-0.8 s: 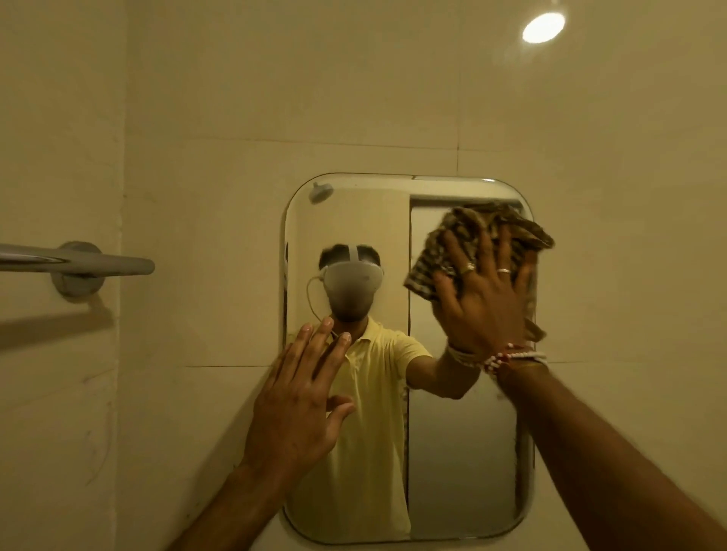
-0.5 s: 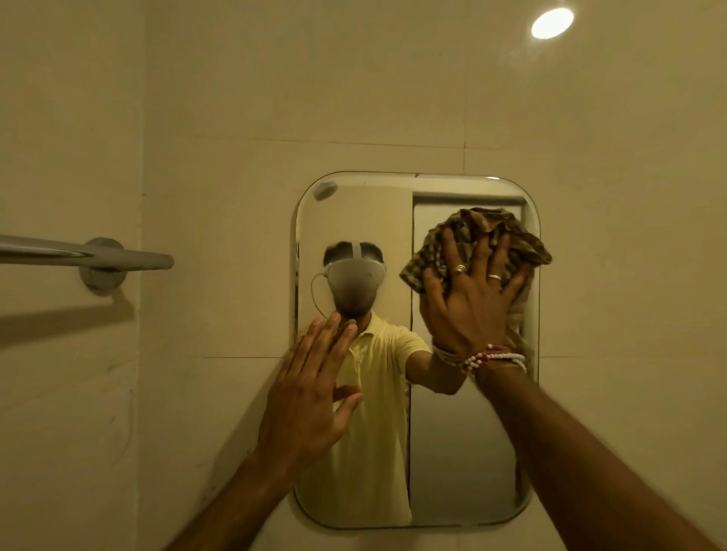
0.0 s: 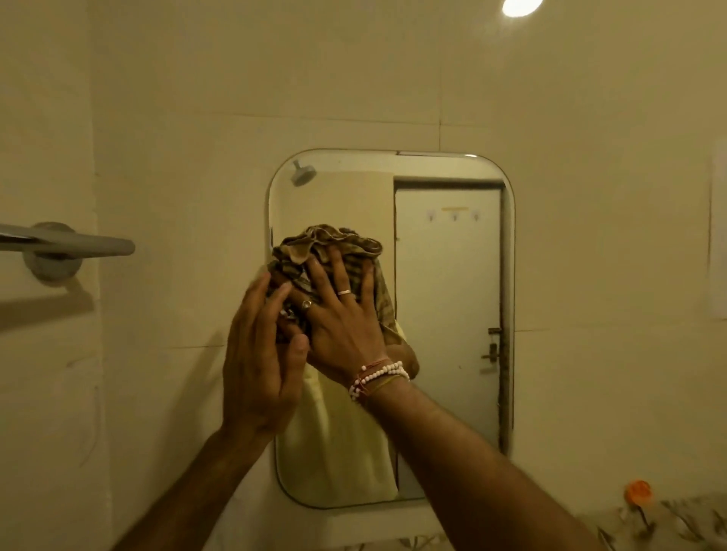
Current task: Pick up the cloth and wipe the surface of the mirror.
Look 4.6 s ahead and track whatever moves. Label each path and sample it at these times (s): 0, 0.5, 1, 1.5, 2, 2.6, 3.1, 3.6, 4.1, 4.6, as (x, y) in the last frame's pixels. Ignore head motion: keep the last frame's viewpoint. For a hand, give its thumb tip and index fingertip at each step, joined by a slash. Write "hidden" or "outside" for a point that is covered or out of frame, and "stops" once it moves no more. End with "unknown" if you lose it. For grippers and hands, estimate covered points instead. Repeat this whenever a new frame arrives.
checkered cloth: (329, 270) (490, 288) (357, 320) (355, 357) (480, 363) (328, 424) (442, 436) (434, 466) (346, 475) (356, 452)
left hand: (297, 329)/(282, 284) (290, 332)/(276, 287) (253, 332)/(246, 293) (285, 339)/(274, 300) (293, 350)/(281, 311) (276, 369)/(266, 331) (299, 382)/(284, 340) (279, 411)/(269, 368) (300, 426)/(294, 382) (278, 440)/(283, 408)
right hand: (288, 320)/(287, 274) (447, 300)/(478, 263) (305, 342)/(319, 292) (319, 391)/(331, 341) (433, 376)/(469, 337) (277, 470)/(285, 422) (408, 454)/(440, 414) (394, 471)/(436, 446) (294, 512)/(307, 463) (331, 487)/(351, 444)

